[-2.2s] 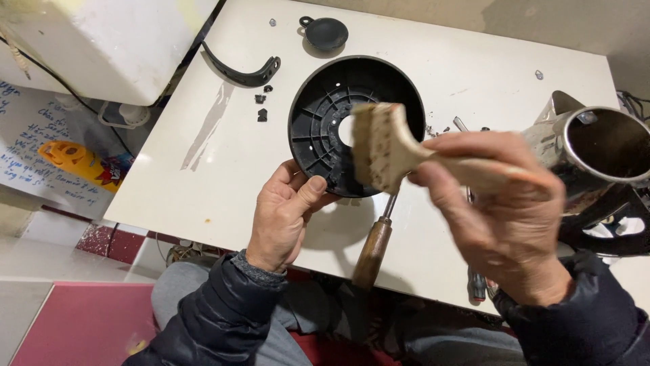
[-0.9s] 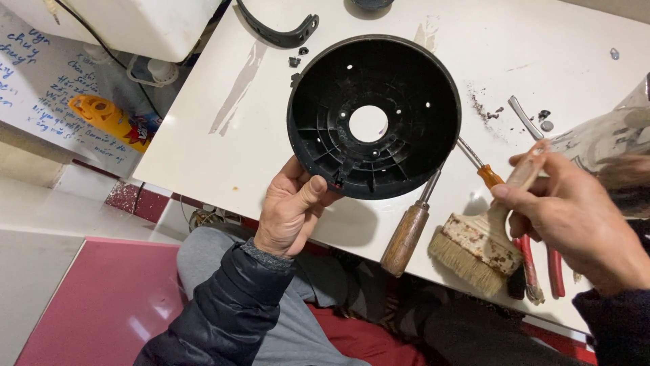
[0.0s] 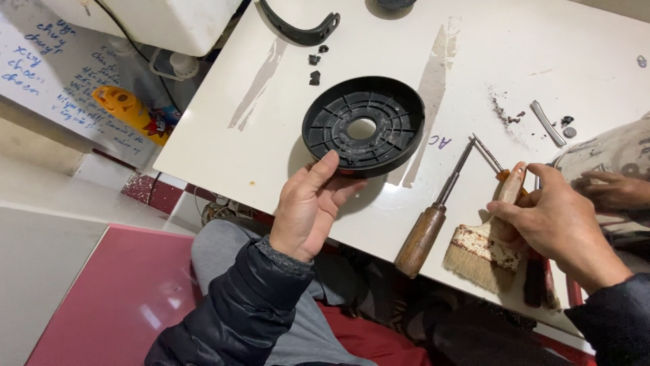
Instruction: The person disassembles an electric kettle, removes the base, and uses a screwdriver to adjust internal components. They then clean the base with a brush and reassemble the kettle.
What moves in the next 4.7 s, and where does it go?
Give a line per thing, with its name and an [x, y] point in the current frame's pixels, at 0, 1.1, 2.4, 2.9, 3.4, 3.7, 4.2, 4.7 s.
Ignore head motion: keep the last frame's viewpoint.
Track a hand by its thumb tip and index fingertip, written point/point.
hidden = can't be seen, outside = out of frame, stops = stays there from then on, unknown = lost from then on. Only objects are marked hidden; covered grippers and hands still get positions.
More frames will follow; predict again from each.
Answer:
wooden paintbrush: [494, 229] [472, 230] stops
round black plastic kettle base: [363, 127] [416, 151] [390, 160] [358, 163] [356, 180] [352, 191] [360, 203] [363, 156]
stainless steel kettle body: [612, 178] [612, 178] outside [579, 127] [505, 97] [449, 124] [431, 134] [506, 96]
left hand: [333, 156]/[347, 144] [366, 188]/[372, 159] [327, 165]/[357, 148] [316, 175]/[341, 155] [335, 182]/[357, 164] [339, 183]/[366, 167] [345, 183]/[372, 175] [331, 168]/[328, 150]
right hand: [488, 204]/[529, 166] [462, 187]/[461, 174] outside unknown

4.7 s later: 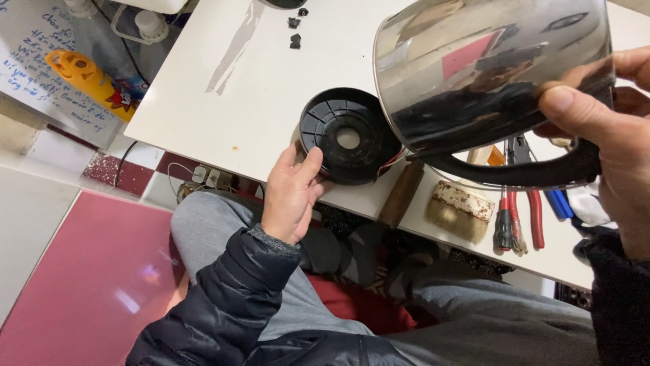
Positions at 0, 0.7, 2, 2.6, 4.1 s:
round black plastic kettle base: [349, 136] [391, 164] stops
stainless steel kettle body: [493, 71] [489, 79] [454, 93] [454, 99] [449, 117]
left hand: [316, 151]/[311, 133] [368, 165]/[369, 161] [357, 162]/[366, 159] [359, 165]/[364, 164] [357, 182]/[363, 181]
right hand: [548, 94]/[576, 77] [539, 77]/[567, 70] [483, 106]/[511, 99] [482, 114]/[510, 106] [480, 131]/[520, 112]

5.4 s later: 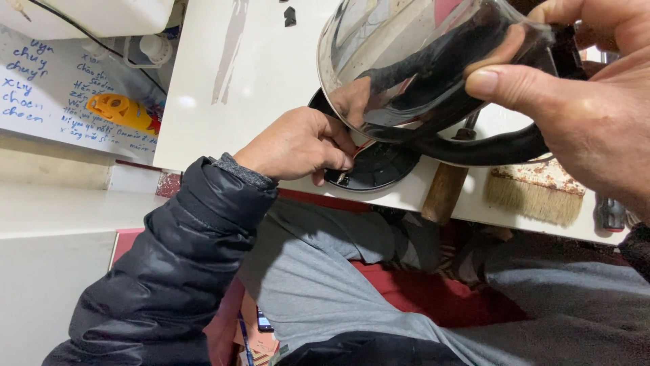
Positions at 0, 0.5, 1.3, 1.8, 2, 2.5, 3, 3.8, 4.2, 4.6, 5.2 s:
left hand: [346, 165]/[355, 166] [347, 167]/[362, 166] [347, 166]/[363, 167] [351, 165]/[358, 169] [348, 167]/[355, 173] [349, 167]/[363, 171] [352, 167]/[361, 165] [355, 173]/[353, 172] stops
right hand: [474, 72]/[537, 21] [477, 73]/[539, 30] [476, 74]/[532, 30] [475, 72]/[537, 29] [473, 74]/[526, 32] [475, 73]/[539, 27] [477, 73]/[538, 30] [479, 75]/[538, 31] [480, 76]/[545, 28] [483, 78]/[546, 20] [488, 77]/[551, 17]

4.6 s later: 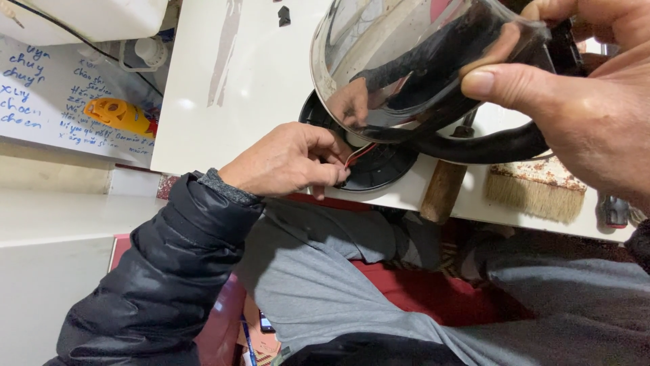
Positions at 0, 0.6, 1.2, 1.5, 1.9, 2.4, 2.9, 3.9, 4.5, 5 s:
stainless steel kettle body: [427, 63] [426, 64] [433, 63] [432, 63] [429, 63] [431, 65] [435, 65] [438, 67] [441, 69] [443, 69]
left hand: [347, 176]/[349, 172] [348, 173]/[345, 172] [350, 173]/[348, 170] [349, 174]/[350, 169] [345, 173]/[342, 170] [350, 174]/[349, 172] [346, 162]/[347, 179] [354, 175]/[352, 176] stops
right hand: [471, 72]/[532, 12] [476, 71]/[538, 9] [481, 72]/[543, 14] [481, 71]/[534, 22] [476, 70]/[526, 29] [478, 72]/[520, 42] [479, 79]/[539, 24] [487, 75]/[542, 26] [487, 74]/[531, 17] [494, 72]/[539, 11]

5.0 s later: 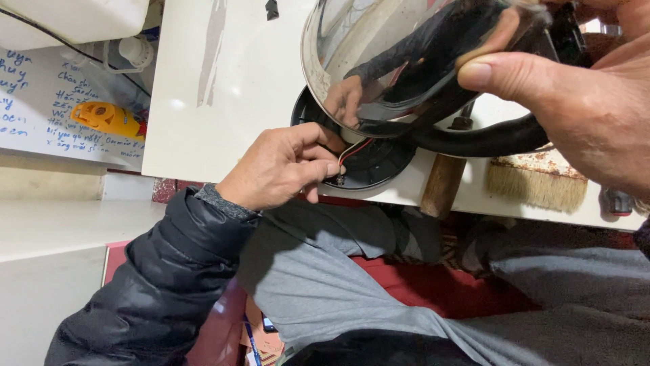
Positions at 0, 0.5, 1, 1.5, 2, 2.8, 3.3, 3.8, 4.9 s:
stainless steel kettle body: [421, 56] [422, 57] [422, 59] [424, 58] [425, 58] [425, 57] [425, 57] [427, 57] [419, 32]
left hand: [340, 168]/[335, 165] [337, 168]/[344, 167] [341, 167]/[341, 173] [341, 166]/[333, 170] [345, 168]/[343, 169] [340, 168]/[344, 170] [347, 170]/[346, 178] [350, 175]/[347, 184] [334, 164]/[338, 172]
right hand: [473, 57]/outside [469, 59]/outside [468, 60]/outside [473, 56]/[514, 7] [474, 55]/[512, 1] [475, 55]/outside [473, 55]/outside [474, 55]/outside [443, 66]/[490, 27]

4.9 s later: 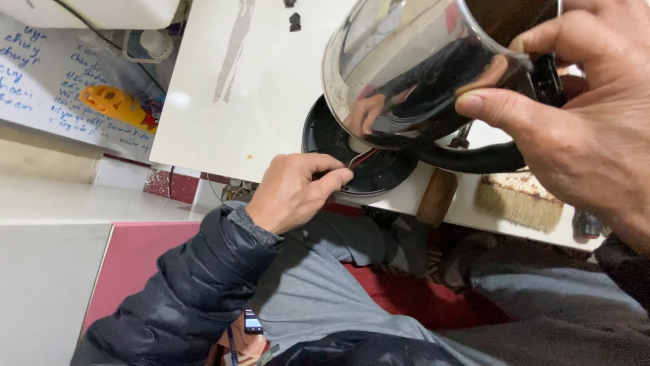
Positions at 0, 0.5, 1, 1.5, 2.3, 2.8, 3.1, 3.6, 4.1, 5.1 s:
round black plastic kettle base: [361, 144] [361, 144] [361, 144] [361, 144] [361, 144] [361, 144] [360, 155] [350, 156] [342, 159] [353, 136]
stainless steel kettle body: [437, 63] [422, 56] [407, 50] [393, 54] [386, 57] [377, 64] [377, 64] [377, 64] [377, 64] [435, 32]
left hand: [346, 171]/[347, 180] [345, 176]/[347, 181] [344, 177]/[352, 176] [355, 173]/[356, 173] [330, 150]/[327, 144] [325, 140]/[295, 113] [347, 174]/[336, 163] [355, 184]/[346, 164] [343, 177]/[347, 170] [340, 182]/[354, 182]
right hand: [458, 94]/[501, 67] [444, 98]/[485, 45] [427, 101]/[465, 50] [403, 109]/[445, 59] [403, 124]/[435, 77] [404, 174]/[393, 143] [364, 221]/[357, 209] [379, 170]/[353, 162] [368, 179]/[348, 172] [517, 62]/[520, 49]

